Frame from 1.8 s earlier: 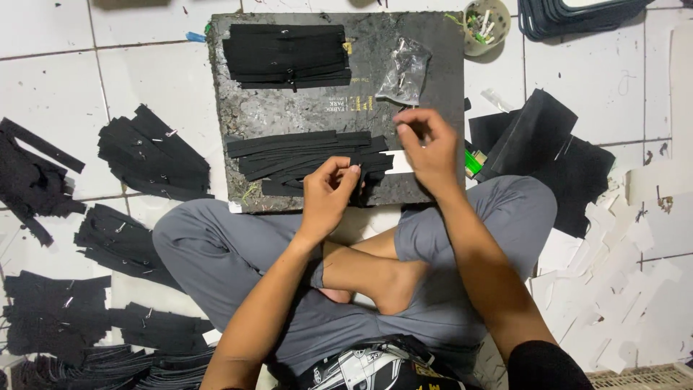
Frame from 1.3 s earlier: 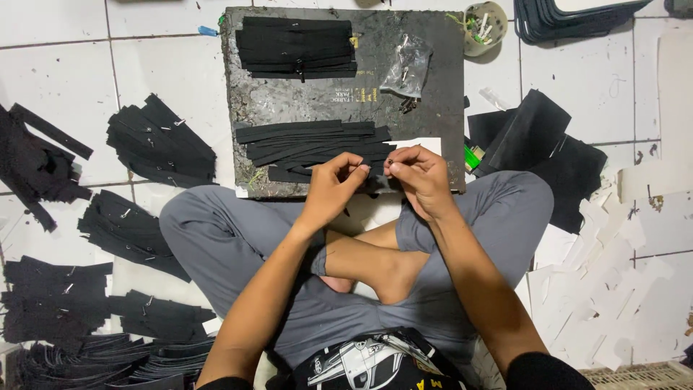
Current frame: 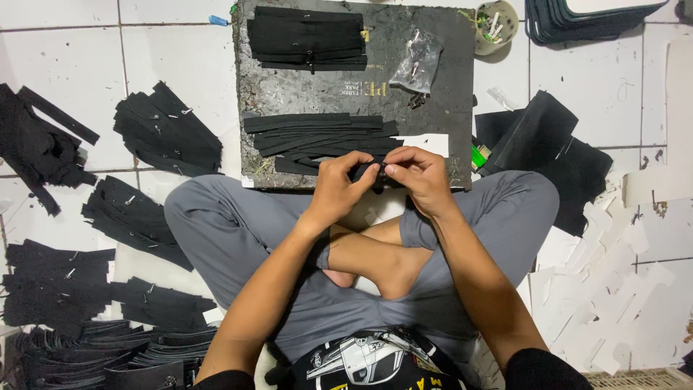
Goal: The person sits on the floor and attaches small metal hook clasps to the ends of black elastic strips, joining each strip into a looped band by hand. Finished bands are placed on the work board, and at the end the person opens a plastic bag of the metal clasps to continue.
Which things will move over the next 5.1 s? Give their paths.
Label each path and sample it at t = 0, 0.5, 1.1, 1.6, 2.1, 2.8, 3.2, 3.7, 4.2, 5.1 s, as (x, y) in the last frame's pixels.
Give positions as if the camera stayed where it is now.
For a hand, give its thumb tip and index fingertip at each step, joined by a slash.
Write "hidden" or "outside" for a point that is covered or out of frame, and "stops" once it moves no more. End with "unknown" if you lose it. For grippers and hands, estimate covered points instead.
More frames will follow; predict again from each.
black zipper strip: (377, 172) (379, 169) (380, 171) (381, 172) (384, 170) (386, 168) (377, 164) (384, 167) (386, 167) (371, 158)
small metal slider clasp: (383, 165) (382, 159) (383, 157) (380, 158) (385, 153) (378, 149) (375, 147) hidden hidden (372, 152)
left hand: (375, 168)/(372, 165) (377, 164)/(376, 163) (374, 161)/(373, 163) (376, 163)/(375, 165) (380, 167)/(382, 167) (383, 169)/(387, 166) (373, 162)/(372, 155) (379, 168)/(379, 163) (383, 166)/(382, 165) (360, 149)/(362, 147)

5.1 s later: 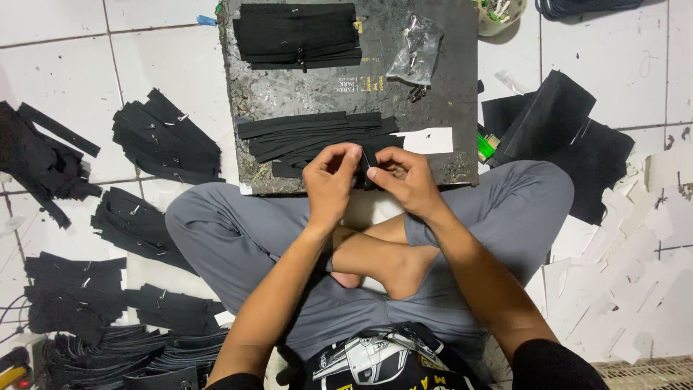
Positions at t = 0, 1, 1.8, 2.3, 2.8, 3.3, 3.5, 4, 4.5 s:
black zipper strip: (366, 165) (354, 158) (349, 153) (334, 139) (281, 26) stops
small metal slider clasp: (367, 158) (358, 162) (347, 148) (340, 139) (313, 87) (280, 25) stops
left hand: (357, 152)/(358, 150) (332, 141)/(333, 138) (322, 141)/(324, 138) (282, 130)/(284, 132) (250, 77)/(209, 61) (275, 119)/(274, 109) (319, 140)/(313, 126) (325, 152)/(325, 145) (362, 186)/(363, 175)
right hand: (373, 172)/(373, 167) (369, 170)/(364, 165) (367, 167)/(367, 168) (385, 153)/(383, 132) (347, 65)/(357, 23) (399, 159)/(395, 154) (402, 152)/(400, 148) (391, 154)/(395, 147) (443, 155)/(455, 148)

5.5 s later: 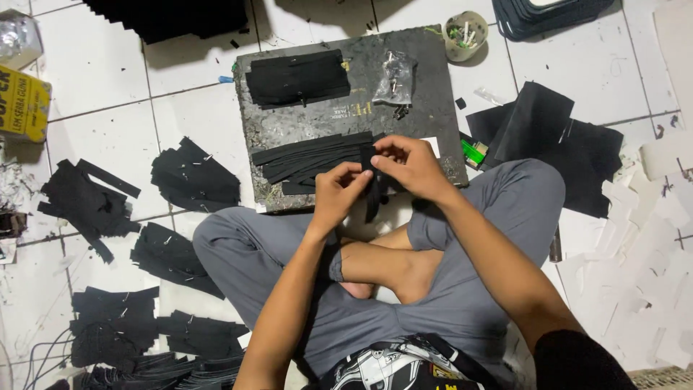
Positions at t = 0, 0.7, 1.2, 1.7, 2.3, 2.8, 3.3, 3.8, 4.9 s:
small metal slider clasp: hidden hidden hidden hidden hidden (399, 126) (400, 129) (388, 154) (378, 166)
left hand: (367, 176)/(366, 172) (368, 173)/(367, 172) (366, 174)/(367, 175) (368, 169)/(369, 167) (351, 153)/(354, 149) (350, 159)/(353, 157) (352, 163)/(354, 161) (361, 173)/(364, 167) (364, 175)/(365, 175)
right hand: (375, 163)/(374, 151) (379, 174)/(376, 166) (376, 175)/(374, 169) (378, 168)/(377, 162) (411, 134)/(408, 127) (402, 134)/(401, 128) (402, 133)/(399, 131) (398, 155)/(392, 148) (384, 163)/(382, 160)

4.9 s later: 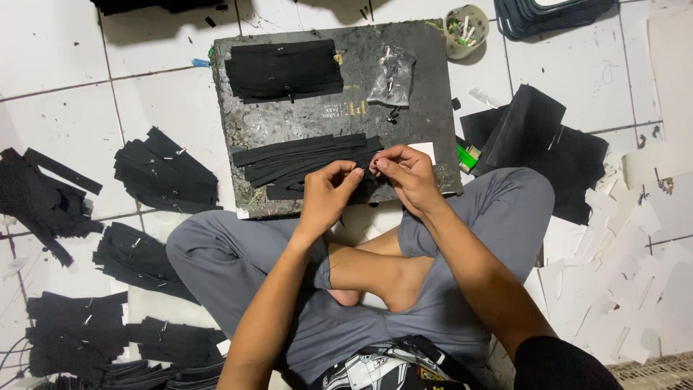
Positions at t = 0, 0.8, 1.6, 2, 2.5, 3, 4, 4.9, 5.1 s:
left hand: (358, 174)/(359, 173) (360, 175)/(357, 177) (360, 171)/(361, 173) (360, 171)/(361, 174) (363, 175)/(360, 177) (366, 178)/(364, 177) (368, 179)/(373, 180) stops
right hand: (380, 161)/(378, 157) (372, 175)/(372, 167) (374, 171)/(373, 162) (374, 169)/(370, 164) (373, 170)/(368, 168) (376, 169)/(372, 164) (371, 173)/(371, 170) stops

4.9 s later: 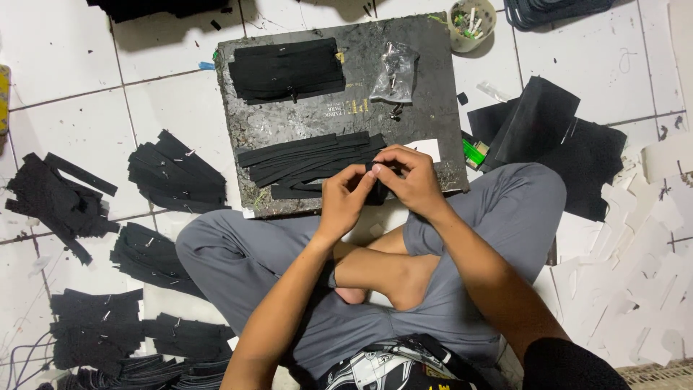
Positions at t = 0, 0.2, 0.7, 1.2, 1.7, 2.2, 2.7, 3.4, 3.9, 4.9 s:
black zipper strip: (377, 183) (376, 183) (376, 183) (375, 183) (375, 183) (374, 182) (373, 183) (373, 182) (373, 180) (364, 171)
left hand: (371, 176)/(376, 176) (371, 174)/(375, 175) (369, 173)/(374, 172) (369, 173)/(373, 172) (368, 173)/(373, 173) (369, 173)/(372, 170) (367, 169)/(371, 167) (366, 172)/(370, 170) (359, 169)/(364, 166) (352, 161)/(352, 159)

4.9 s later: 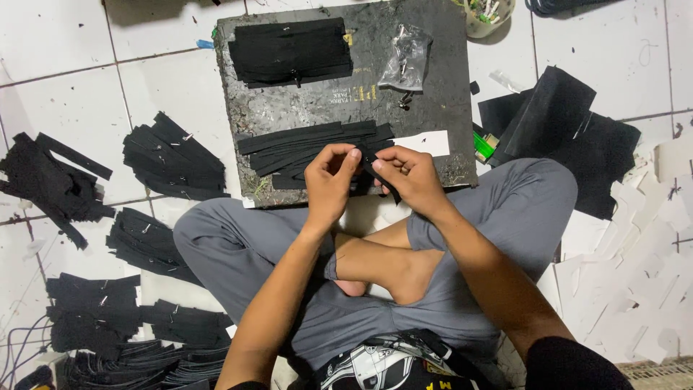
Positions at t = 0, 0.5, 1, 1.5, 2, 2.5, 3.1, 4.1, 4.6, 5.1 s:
black zipper strip: (369, 165) (364, 163) (357, 159) (354, 161) (346, 160) (345, 161) (323, 136) (295, 67) stops
black zipper strip: hidden hidden hidden hidden hidden hidden hidden hidden (360, 198) (372, 188)
small metal slider clasp: (366, 155) hidden hidden hidden (357, 167) (354, 167) (320, 138) (293, 67) stops
left hand: (357, 154)/(357, 152) (353, 155)/(353, 154) (338, 148)/(339, 146) (339, 152)/(340, 161) (322, 143)/(324, 149) (318, 141)/(322, 152) (256, 140)/(254, 145) (263, 162)/(261, 154) (350, 204)/(348, 200) (366, 189)/(366, 185)
right hand: (379, 166)/(374, 162) (373, 170)/(370, 163) (370, 171)/(367, 164) (363, 173)/(363, 169) (362, 174)/(358, 166) (367, 170)/(362, 168) (386, 132)/(388, 115) (400, 190)/(393, 181) (381, 208)/(374, 196) (394, 207)/(387, 189)

